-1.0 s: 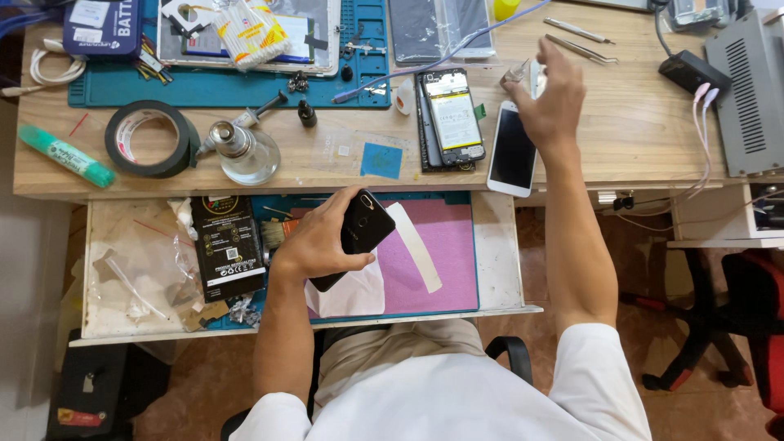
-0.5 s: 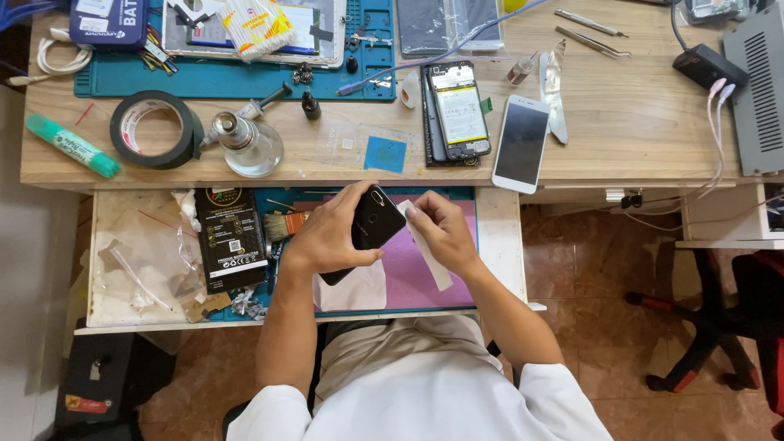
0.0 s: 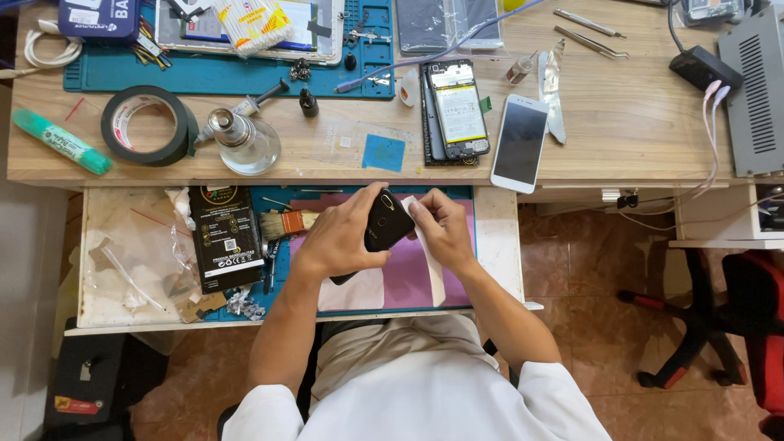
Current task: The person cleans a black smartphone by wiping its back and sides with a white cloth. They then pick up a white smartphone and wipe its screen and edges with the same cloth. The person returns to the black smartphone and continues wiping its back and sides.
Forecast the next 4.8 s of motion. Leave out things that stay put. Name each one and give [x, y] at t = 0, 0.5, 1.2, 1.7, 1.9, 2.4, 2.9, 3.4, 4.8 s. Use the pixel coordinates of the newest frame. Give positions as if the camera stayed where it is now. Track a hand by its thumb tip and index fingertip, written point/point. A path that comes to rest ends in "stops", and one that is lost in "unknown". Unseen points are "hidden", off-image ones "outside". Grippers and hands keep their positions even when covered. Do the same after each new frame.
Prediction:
black smartphone: [377, 229] [377, 224] [393, 227] [399, 232] [400, 233] [399, 225] [370, 190] [369, 194] [371, 206]
thin white strip: [430, 252] [422, 251] [427, 244] [434, 243] [439, 243] [445, 233] [424, 239] [452, 240] [466, 257]
left hand: [387, 258]/[389, 185] [386, 249]/[382, 179] [393, 253]/[398, 187] [395, 258]/[400, 196] [394, 261]/[403, 197] [401, 257]/[395, 175] [297, 187]/[341, 137] [288, 188]/[339, 146] [300, 183]/[374, 154]
right hand: [414, 204]/[412, 216] [415, 205]/[414, 217] [418, 201]/[416, 210] [415, 198]/[414, 209] [414, 200]/[415, 212] [413, 207]/[410, 190] [418, 195]/[425, 184] [429, 191]/[426, 201] [418, 219]/[420, 229]

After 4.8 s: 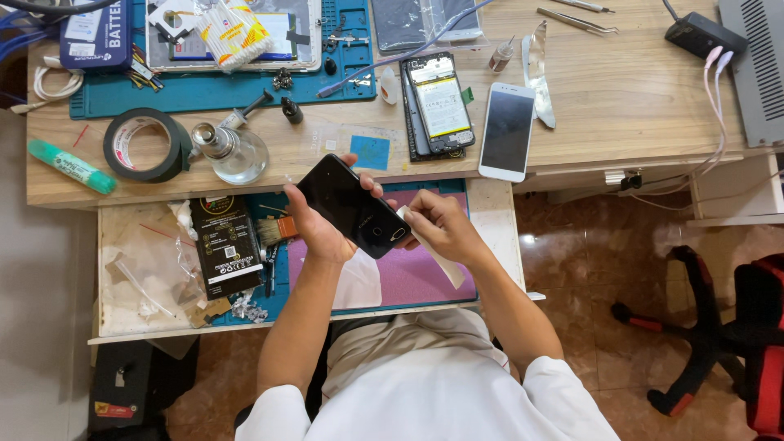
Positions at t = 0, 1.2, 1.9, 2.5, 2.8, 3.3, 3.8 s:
black smartphone: [353, 206] [366, 218] [368, 220] [367, 210] [359, 202] stops
thin white strip: [435, 250] [382, 279] [385, 285] [378, 244] [378, 244] [378, 244] hidden
left hand: [280, 188]/[353, 155] [335, 189]/[381, 179] [342, 184]/[388, 178] [334, 185]/[374, 164] [317, 188]/[360, 160] [304, 186]/[353, 162] [316, 187]/[356, 163]
right hand: [404, 216]/[407, 226] [368, 216]/[381, 170] [368, 221]/[376, 189] [350, 235]/[369, 166] [357, 238]/[386, 155] [359, 234]/[397, 153] [373, 234]/[385, 150]

